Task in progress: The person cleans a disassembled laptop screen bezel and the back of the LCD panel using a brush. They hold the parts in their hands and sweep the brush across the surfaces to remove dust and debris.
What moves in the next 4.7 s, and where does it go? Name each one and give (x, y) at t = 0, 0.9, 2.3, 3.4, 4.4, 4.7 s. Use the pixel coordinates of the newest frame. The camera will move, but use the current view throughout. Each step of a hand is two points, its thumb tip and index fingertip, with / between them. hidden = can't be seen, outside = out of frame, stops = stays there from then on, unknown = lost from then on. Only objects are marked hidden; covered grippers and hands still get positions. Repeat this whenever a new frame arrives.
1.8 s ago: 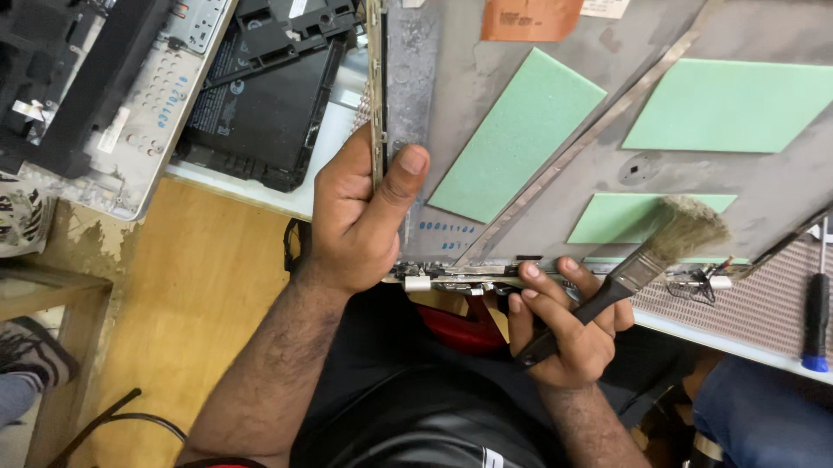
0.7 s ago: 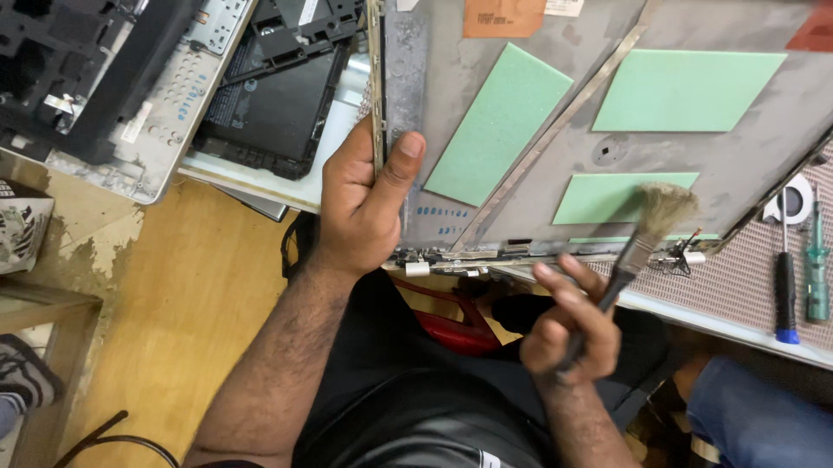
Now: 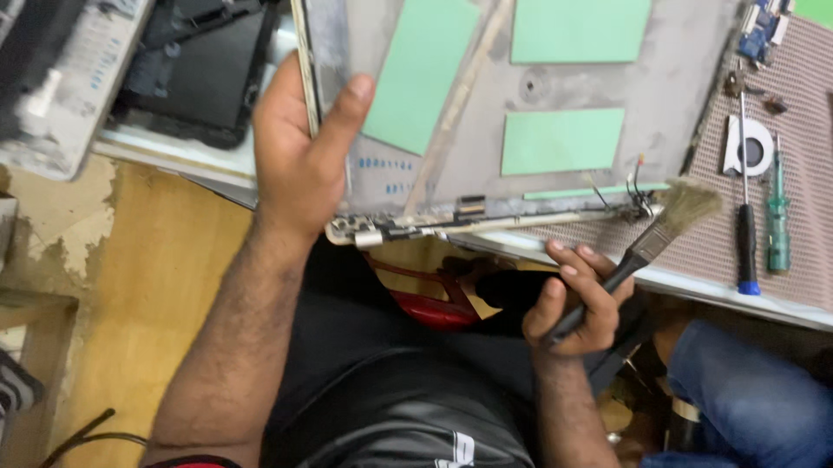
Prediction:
gray laptop lid with green pads: (521, 55) (527, 68) (501, 67) (549, 68) (550, 68) (517, 58)
black-handled paintbrush: (631, 263) (621, 272) (476, 288) (534, 263) (614, 237) (645, 212)
left hand: (366, 89)/(365, 55) (376, 84)/(373, 55) (286, 104)/(358, 104) (308, 97)/(354, 94) (376, 113)/(366, 83) (370, 113)/(355, 81)
right hand: (561, 291)/(566, 283) (558, 286)/(559, 288) (467, 284)/(446, 275) (542, 273)/(522, 266) (682, 226)/(634, 222) (711, 221)/(714, 213)

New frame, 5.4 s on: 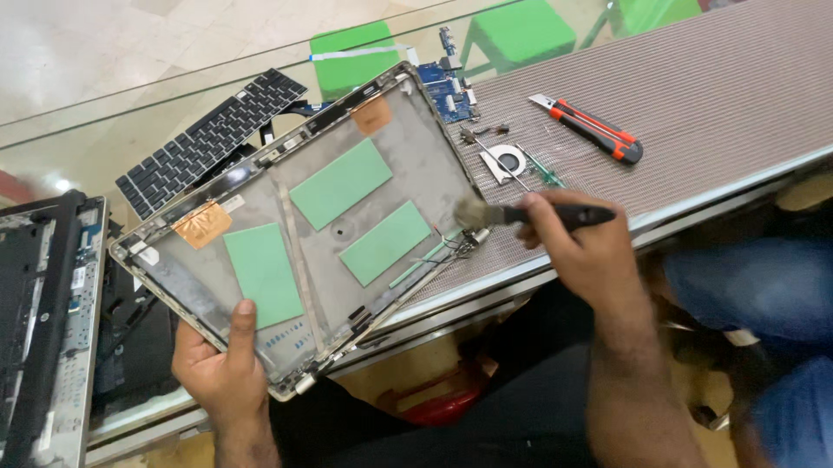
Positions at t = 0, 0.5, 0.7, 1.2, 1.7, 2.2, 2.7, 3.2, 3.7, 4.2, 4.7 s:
gray laptop lid with green pads: (312, 221) (311, 223) (317, 220) (319, 225) (327, 228) (328, 228) (329, 229) (328, 231) (330, 236) (349, 229) (339, 234)
black-handled paintbrush: (534, 214) (556, 217) (590, 210) (483, 104) (517, 170) (527, 152) (516, 191) (413, 197) (450, 151) (273, 298) (267, 279)
left hand: (245, 310)/(219, 296) (247, 310)/(218, 293) (248, 310)/(223, 297) (251, 314)/(224, 298) (257, 315)/(237, 298) (258, 314)/(238, 297) (259, 317)/(238, 297) (261, 317)/(244, 301) (264, 317)/(246, 297) (269, 313)/(255, 295) (265, 315)/(252, 293)
right hand: (537, 204)/(525, 209) (570, 205)/(553, 208) (578, 204)/(560, 217) (480, 122)/(476, 115) (493, 176)/(517, 192) (504, 177)/(509, 169) (500, 189)/(506, 198) (413, 210)/(395, 179) (449, 163)/(440, 141) (279, 304)/(269, 289) (263, 281)/(256, 262)

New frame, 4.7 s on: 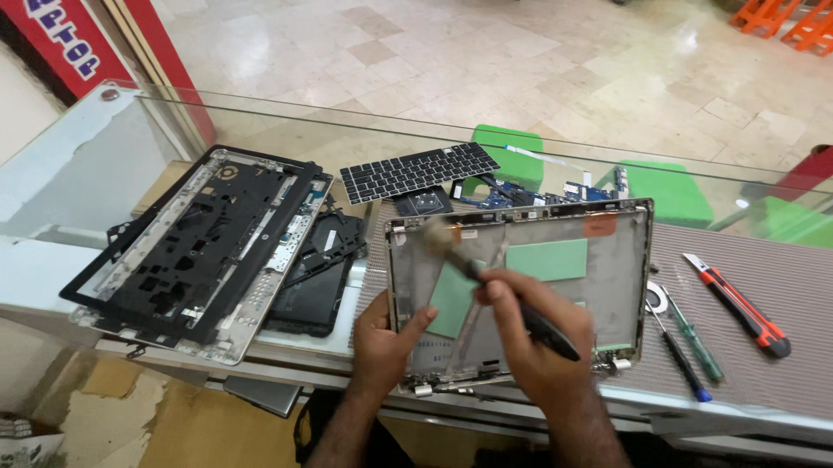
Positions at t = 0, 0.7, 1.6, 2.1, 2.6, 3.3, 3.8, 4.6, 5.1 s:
black-handled paintbrush: (501, 292) (473, 257) (473, 366) (478, 374) (482, 330) (474, 408) (472, 417) (466, 318) (473, 341)
left hand: (436, 317)/(427, 296) (435, 315)/(425, 294) (378, 308)/(416, 292) (378, 299)/(406, 284) (384, 294)/(409, 292) (388, 295)/(408, 306) (392, 301)/(404, 322) (353, 316)/(411, 311) (344, 318)/(403, 290)
right hand: (503, 293)/(495, 278) (457, 270)/(449, 260) (457, 367)/(460, 372) (458, 373)/(453, 372) (471, 348)/(463, 341) (461, 412)/(464, 418) (464, 418)/(472, 429) (455, 342)/(445, 339) (461, 365)/(450, 367)

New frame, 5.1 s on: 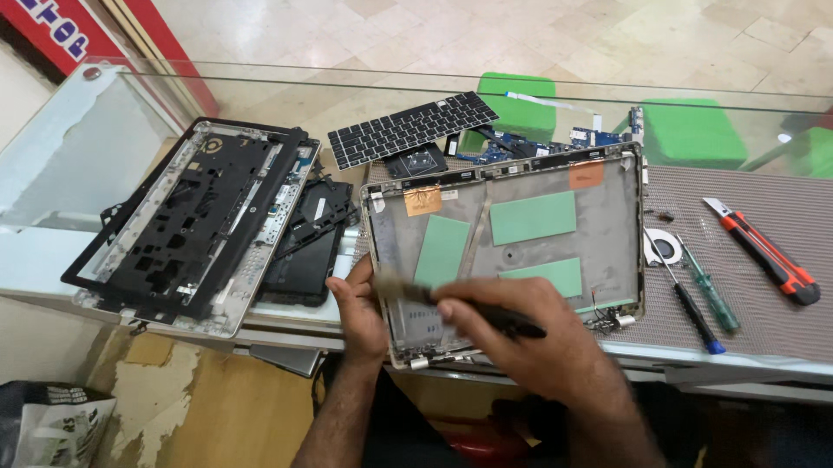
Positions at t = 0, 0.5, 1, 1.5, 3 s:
gray laptop lid with green pads: (505, 247) (507, 246) (507, 248) (508, 250) (587, 317)
black-handled paintbrush: (456, 306) (469, 392) (467, 405) (658, 264) hidden
left hand: (330, 287)/(394, 255) (384, 265)/(400, 277) (366, 263)/(395, 269) (355, 262)/(396, 244) (401, 369)/(408, 330)
right hand: (442, 332)/(434, 333) (451, 399)/(449, 395) (459, 414)/(457, 412) (677, 289)/(656, 246) (759, 301)/(795, 294)

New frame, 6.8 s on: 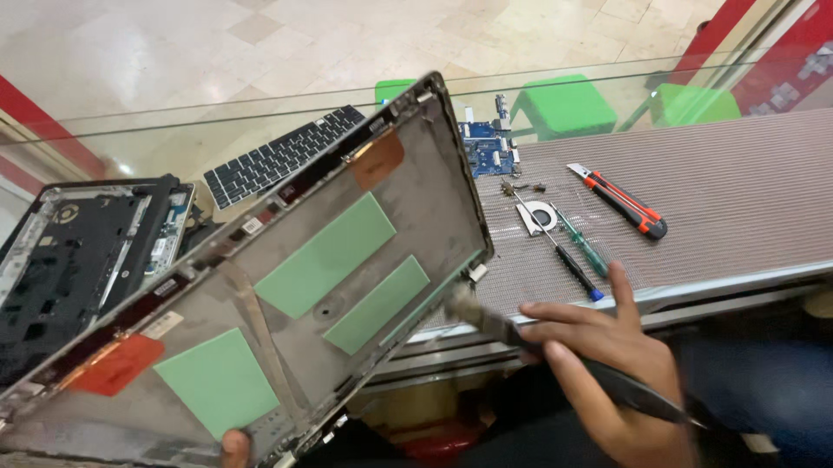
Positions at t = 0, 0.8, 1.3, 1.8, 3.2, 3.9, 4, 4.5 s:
gray laptop lid with green pads: hidden (268, 301) (285, 271) (280, 254) (282, 275) (307, 271) (303, 266) (296, 269)
black-handled paintbrush: (560, 356) (579, 338) (626, 326) (517, 364) outside outside outside outside
right hand: (556, 340)/(530, 324) (582, 323)/(553, 311) (607, 324)/(575, 310) (514, 385)/(500, 361) outside outside outside outside

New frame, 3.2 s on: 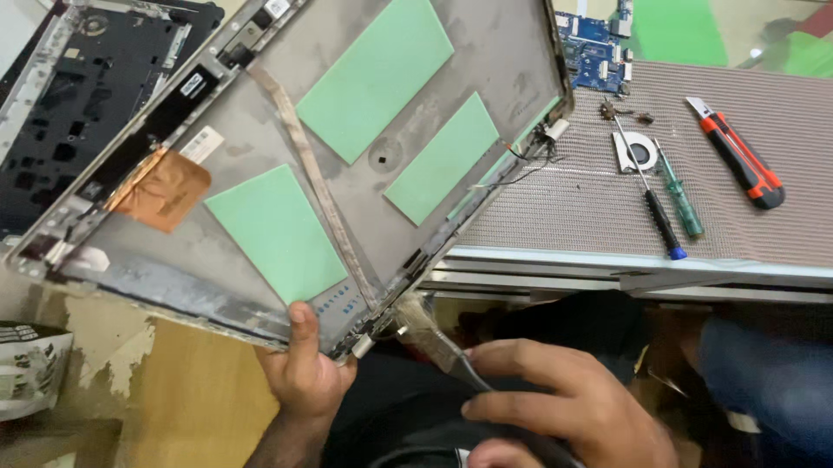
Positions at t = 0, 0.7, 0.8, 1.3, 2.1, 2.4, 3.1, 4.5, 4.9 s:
gray laptop lid with green pads: (338, 149) (370, 149) (366, 143) (361, 143) (357, 139) (344, 137) (301, 123) (438, 115) (447, 117)
black-handled paintbrush: (482, 387) (437, 398) (436, 414) (401, 417) (505, 317) (470, 356) (548, 212) (530, 204) hidden
green tester screwdriver: (678, 194) (678, 194) (678, 194) (678, 194) (678, 194) (678, 194) (678, 194) (539, 271) (470, 225)
left hand: (299, 318)/(274, 284) (257, 356)/(307, 269) (252, 356)/(312, 269) (246, 350)/(292, 255) (237, 351)/(295, 264) (224, 354)/(284, 249) (165, 320)/(173, 256) (287, 209)/(337, 178) (320, 219)/(326, 261)
right hand: (488, 433)/(480, 390) (451, 449)/(443, 422) outside/(448, 454) outside/(420, 450) (503, 350)/(492, 344) (475, 389)/(456, 381) (505, 272)/(538, 197) (581, 292)/(575, 275) (508, 223)/(508, 228)

